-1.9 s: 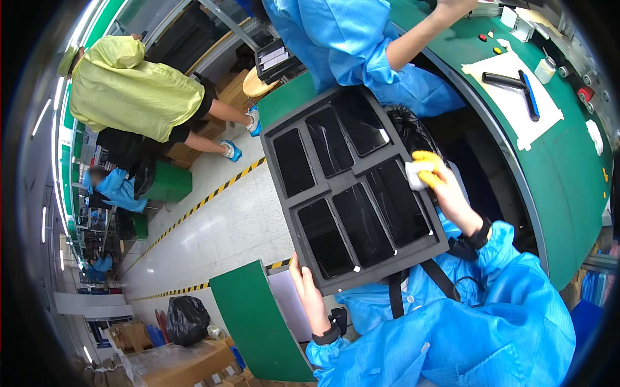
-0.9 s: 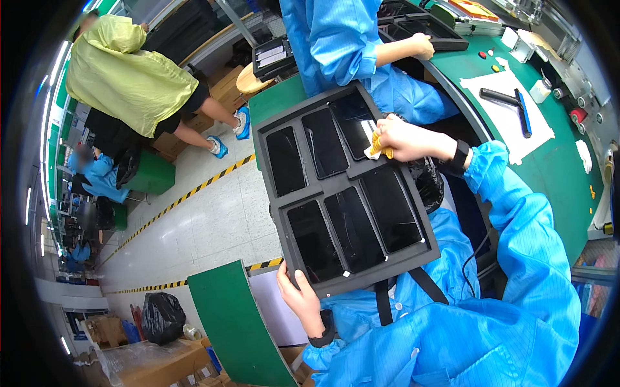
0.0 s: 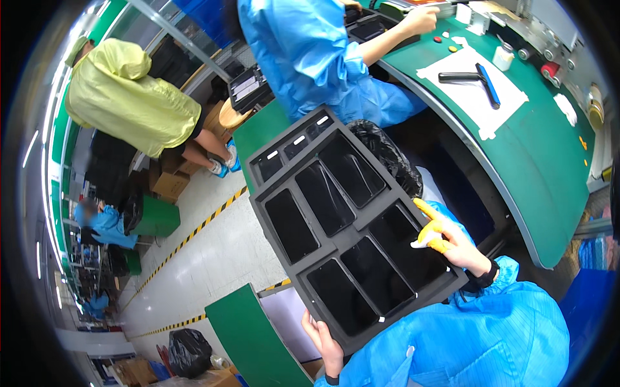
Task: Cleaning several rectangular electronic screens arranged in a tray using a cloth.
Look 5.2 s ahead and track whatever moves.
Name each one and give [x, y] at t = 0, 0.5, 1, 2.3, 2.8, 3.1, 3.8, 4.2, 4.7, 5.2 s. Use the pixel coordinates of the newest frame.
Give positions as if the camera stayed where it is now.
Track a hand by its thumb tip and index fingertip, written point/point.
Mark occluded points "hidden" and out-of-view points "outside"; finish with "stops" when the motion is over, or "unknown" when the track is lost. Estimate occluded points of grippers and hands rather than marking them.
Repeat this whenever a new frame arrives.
black foam tray of screens: [351, 227] [491, 200] [550, 179] [530, 162] stops
white cleaning cloth: [422, 241] [542, 255] [563, 243] [507, 224] [410, 236] [406, 194] [384, 218] [370, 233] [349, 265] [328, 295]
clear protective film: hidden [340, 230] [340, 230] [340, 230] [340, 230] [347, 230] [340, 274] [335, 303] [341, 303] hidden
clear protective film: hidden [374, 210] [374, 210] [374, 210] [374, 210] [374, 210] [376, 214] [347, 241] hidden hidden
clear protective film: hidden [305, 246] [305, 246] [305, 246] [305, 246] [305, 246] [305, 246] [305, 246] [309, 249] [314, 299]
left hand: [319, 322]/[309, 310] [402, 278]/[397, 250] [506, 172]/[504, 157] [481, 227]/[484, 209] [376, 244]/[376, 231] [337, 226]/[336, 216] [331, 245]/[332, 239] [352, 327]/[352, 316] [330, 320]/[326, 316] [319, 321]/[313, 317]
right hand: [427, 243]/[424, 246] [541, 259]/[538, 258] [564, 244]/[562, 242] [512, 227]/[512, 218] [419, 234]/[410, 223] [401, 191]/[394, 190] [377, 182]/[378, 178] [366, 241]/[363, 237] [312, 226]/[313, 216] [325, 304]/[323, 296]

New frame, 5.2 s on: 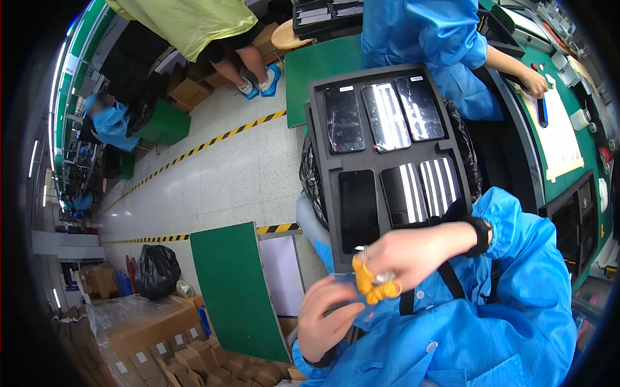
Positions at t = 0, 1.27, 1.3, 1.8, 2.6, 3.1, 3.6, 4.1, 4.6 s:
white cleaning cloth: [382, 279] [394, 256] [394, 245] hidden hidden hidden hidden [486, 299] [482, 254]
clear protective film: hidden hidden hidden [382, 290] [398, 285] [401, 286] [413, 289] [452, 312] [509, 191]
clear protective film: [344, 120] [372, 279] [373, 284] hidden hidden hidden hidden hidden hidden
clear protective film: [419, 108] [419, 108] [419, 108] [419, 108] [419, 108] [415, 98] [440, 192] hidden hidden
left hand: [358, 305]/[357, 301] [370, 302]/[372, 298] [371, 302]/[372, 297] [374, 301]/[371, 293] [396, 303]/[398, 292] [401, 303]/[403, 295] [411, 304]/[416, 294] [443, 311]/[453, 303] [442, 293]/[434, 277]
right hand: [376, 289]/[374, 277] [395, 288]/[381, 275] [388, 271]/[377, 258] [389, 124]/[389, 120] [414, 136]/[418, 128] [413, 134]/[413, 128] [459, 216]/[452, 200] [481, 339]/[454, 296] [539, 197]/[536, 183]

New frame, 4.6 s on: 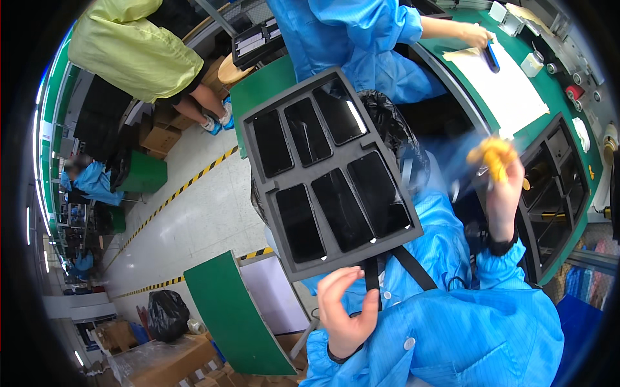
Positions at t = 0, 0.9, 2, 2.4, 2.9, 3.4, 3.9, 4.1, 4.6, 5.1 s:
white cleaning cloth: [418, 242] [396, 177] [375, 241] [378, 259] [386, 238] [372, 205] [359, 177] [366, 190] [386, 221] [381, 230]
left hand: [376, 289]/[356, 275] [346, 266]/[334, 251] [368, 257]/[363, 251] [374, 271]/[370, 271] [359, 265]/[360, 265] [343, 259]/[339, 255] [349, 261]/[351, 259] [348, 261]/[350, 259] stops
right hand: [481, 164]/[474, 150] [407, 179]/[393, 155] [388, 231]/[374, 214] [393, 236]/[373, 241] [398, 230]/[388, 219] [388, 222]/[387, 215] [377, 198]/[375, 192] [384, 208]/[381, 202] [401, 233]/[398, 224] [392, 232]/[387, 226]

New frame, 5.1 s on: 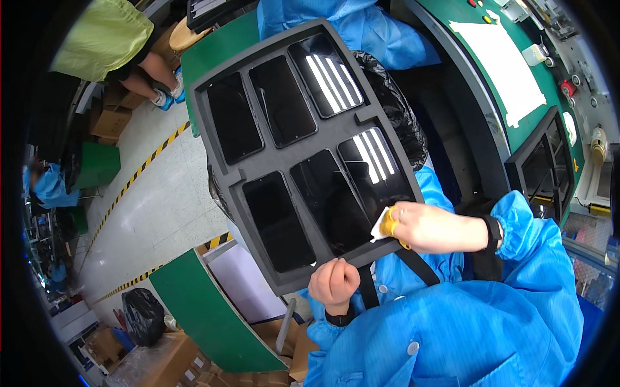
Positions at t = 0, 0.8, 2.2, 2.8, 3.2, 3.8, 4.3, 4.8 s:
white cleaning cloth: [381, 224] [360, 157] [358, 153] [389, 222] [392, 211] [313, 193] [318, 239] [317, 218]
left hand: [336, 261]/[341, 259] [335, 261]/[338, 260] [334, 258]/[338, 254] [334, 258]/[338, 255] [335, 257]/[338, 254] [343, 258]/[344, 256] [293, 294]/[288, 296] [259, 236]/[235, 240]
right hand: [394, 226]/[388, 219] [379, 173]/[373, 166] [378, 173]/[372, 166] [411, 230]/[407, 223] [413, 220]/[415, 214] [341, 211]/[335, 203] [342, 230]/[336, 229] [341, 222]/[334, 216]

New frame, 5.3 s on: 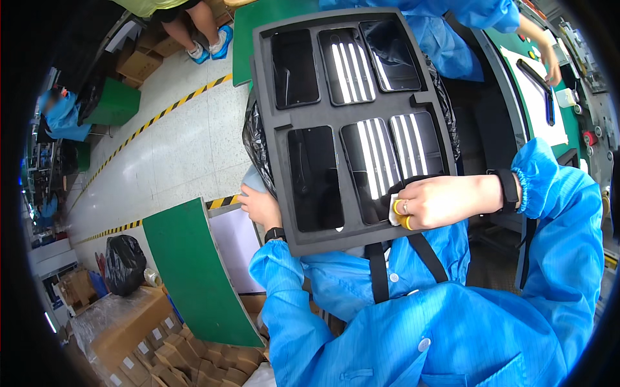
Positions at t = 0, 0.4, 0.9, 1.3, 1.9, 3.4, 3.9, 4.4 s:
white cleaning cloth: [395, 210] [388, 211] [386, 163] [358, 157] [354, 181] [320, 202] [306, 236] [306, 227]
left hand: [261, 191]/[243, 186] [251, 190]/[244, 186] [249, 189]/[242, 184] [250, 186]/[246, 184] [251, 186]/[249, 185] [253, 184]/[250, 184] [253, 181]/[251, 181] [265, 178]/[251, 182]
right hand: [416, 225]/[410, 217] [413, 222]/[408, 215] [408, 174]/[398, 169] [383, 163]/[371, 156] [376, 186]/[367, 179] [343, 209]/[336, 201] [326, 234]/[326, 227] [329, 231]/[327, 224]

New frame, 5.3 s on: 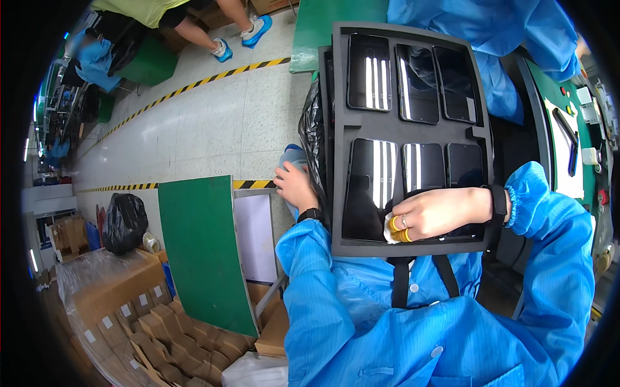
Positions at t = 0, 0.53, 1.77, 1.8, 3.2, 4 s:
white cleaning cloth: [390, 228] [350, 209] [392, 86] [387, 83] [354, 76] [355, 67]
left hand: [289, 170]/[287, 169] [290, 169]/[287, 169] [287, 173]/[275, 179] [287, 173]/[275, 179] [289, 166]/[278, 171] [290, 168]/[279, 170]
right hand: [412, 237]/[408, 231] [375, 222]/[369, 213] [410, 93]/[404, 81] [405, 93]/[398, 83] [380, 93]/[368, 86] [375, 87]/[372, 82]

